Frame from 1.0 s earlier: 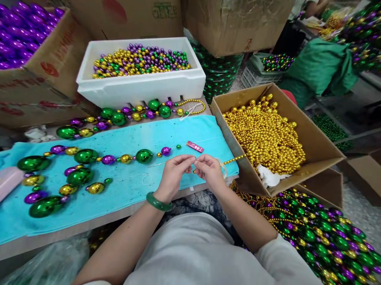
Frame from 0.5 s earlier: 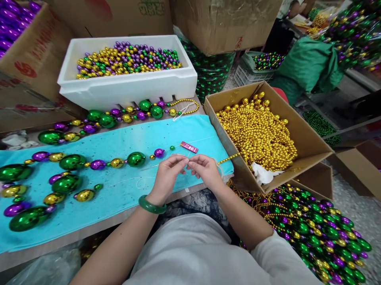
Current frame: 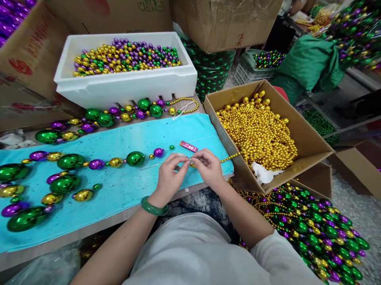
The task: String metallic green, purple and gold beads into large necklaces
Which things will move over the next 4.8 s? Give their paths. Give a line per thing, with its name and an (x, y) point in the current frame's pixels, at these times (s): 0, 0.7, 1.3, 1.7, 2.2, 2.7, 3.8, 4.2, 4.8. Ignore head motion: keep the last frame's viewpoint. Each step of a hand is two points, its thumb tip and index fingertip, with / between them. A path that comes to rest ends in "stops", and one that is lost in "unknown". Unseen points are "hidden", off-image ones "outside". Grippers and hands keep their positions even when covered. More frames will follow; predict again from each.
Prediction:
long strand of small gold beads: (226, 159) (226, 159) (202, 164) (199, 162) (204, 166) (202, 165) (229, 156) stops
left hand: (189, 162)/(191, 162) (195, 163)/(195, 164) (198, 152)/(198, 153) (199, 148)/(198, 149) (204, 158)/(204, 157) (200, 155)/(200, 156) (196, 152)/(198, 153) (196, 152)/(196, 152) (195, 150)/(196, 150)
right hand: (193, 160)/(193, 160) (194, 159)/(195, 160) (210, 148)/(208, 152) (203, 155)/(200, 158) (203, 152)/(203, 155) (200, 157)/(200, 158) (199, 154)/(200, 157) (197, 154)/(198, 157) (199, 155)/(193, 152)

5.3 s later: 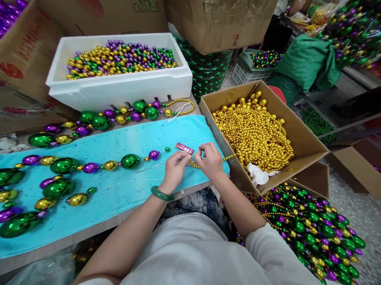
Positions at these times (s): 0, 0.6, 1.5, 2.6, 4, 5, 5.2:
long strand of small gold beads: (194, 165) (195, 162) (192, 137) (163, 176) (131, 186) (133, 186) (136, 185)
left hand: (191, 156)/(192, 158) (174, 158)/(172, 158) (131, 129)/(128, 133) (110, 185)/(111, 186) (186, 157)/(187, 162) (190, 157)/(191, 161) (187, 159)/(190, 162)
right hand: (200, 151)/(196, 150) (224, 152)/(219, 153) (249, 143)/(245, 142) (211, 156)/(208, 153) unknown

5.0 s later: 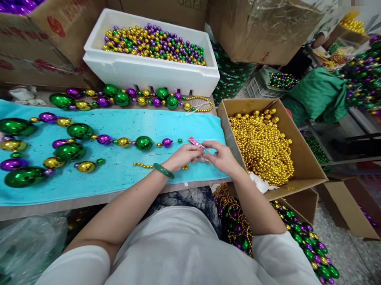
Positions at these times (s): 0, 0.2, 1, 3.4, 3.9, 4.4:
long strand of small gold beads: (146, 166) (147, 166) (173, 166) (175, 169) stops
left hand: (205, 152)/(205, 156) (201, 154)/(203, 157) (123, 164)/(123, 166) (131, 174)/(134, 165) (131, 174)/(135, 167) (134, 173)/(136, 168)
right hand: (208, 153)/(203, 146) (204, 156)/(204, 157) (219, 156)/(220, 158) (215, 165)/(217, 166) stops

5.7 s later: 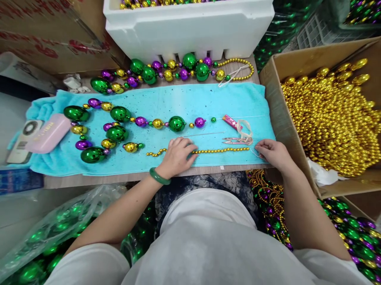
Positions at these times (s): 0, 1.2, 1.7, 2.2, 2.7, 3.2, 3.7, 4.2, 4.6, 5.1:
long strand of small gold beads: (201, 151) (205, 151) (206, 151) (207, 151) (213, 152) (219, 150) (219, 150) (193, 150) (197, 148) (197, 150)
left hand: (196, 155)/(196, 150) (207, 154)/(208, 151) (214, 153)/(215, 151) (222, 153)/(222, 150) (230, 152)/(229, 148) (236, 154)/(235, 147) (238, 150)/(236, 151) (214, 139)/(213, 144) (190, 137)/(191, 141) (191, 145)/(193, 148)
right hand: (255, 148)/(256, 150) (256, 147)/(256, 150) (256, 148)/(256, 150) (256, 148)/(257, 151) (257, 148)/(256, 150) (257, 148)/(255, 150) (260, 148)/(258, 148) (239, 146)/(233, 147) (264, 138)/(258, 139) (251, 130)/(245, 130)

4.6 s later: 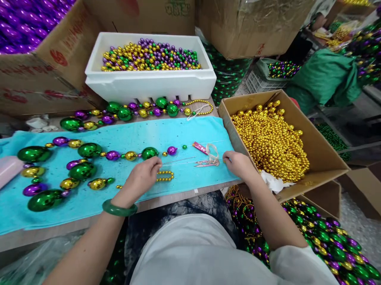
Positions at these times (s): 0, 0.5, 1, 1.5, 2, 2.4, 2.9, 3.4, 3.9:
long strand of small gold beads: (162, 176) (165, 177) (147, 181) stops
metal thread snips with loop: (207, 163) (207, 163) (204, 165) (239, 134) (207, 167) (202, 172) (202, 175) (201, 171) (200, 168)
left hand: (161, 166)/(162, 169) (163, 173)/(166, 175) (195, 169)/(196, 172) (196, 167)/(195, 165) (197, 164)/(198, 167) (194, 162)/(195, 164) (194, 167)/(197, 168) (191, 163)/(192, 165) (183, 162)/(183, 163)
right hand: (226, 158)/(223, 160) (213, 154)/(210, 153) (211, 164)/(209, 163) (236, 139)/(239, 135) (208, 168)/(204, 172) (202, 169)/(198, 174) (201, 170)/(198, 174) (197, 173)/(197, 172) (215, 164)/(212, 167)

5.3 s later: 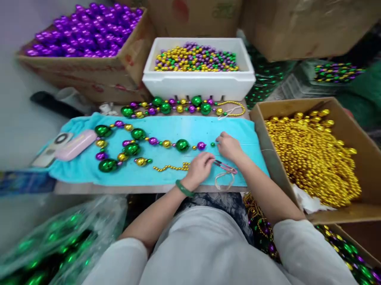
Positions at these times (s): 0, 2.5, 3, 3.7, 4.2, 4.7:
long strand of small gold beads: (176, 168) (176, 168) (176, 168) (176, 168) (193, 152) (207, 161)
large green, purple and gold bead necklace: (138, 134) (163, 133) (156, 129) (143, 131) (152, 132) (152, 132)
left hand: (213, 161)/(215, 162) (181, 140)/(184, 142) (172, 137)/(176, 139) (165, 137)/(166, 138) (213, 122)/(212, 119) (224, 132)/(220, 131)

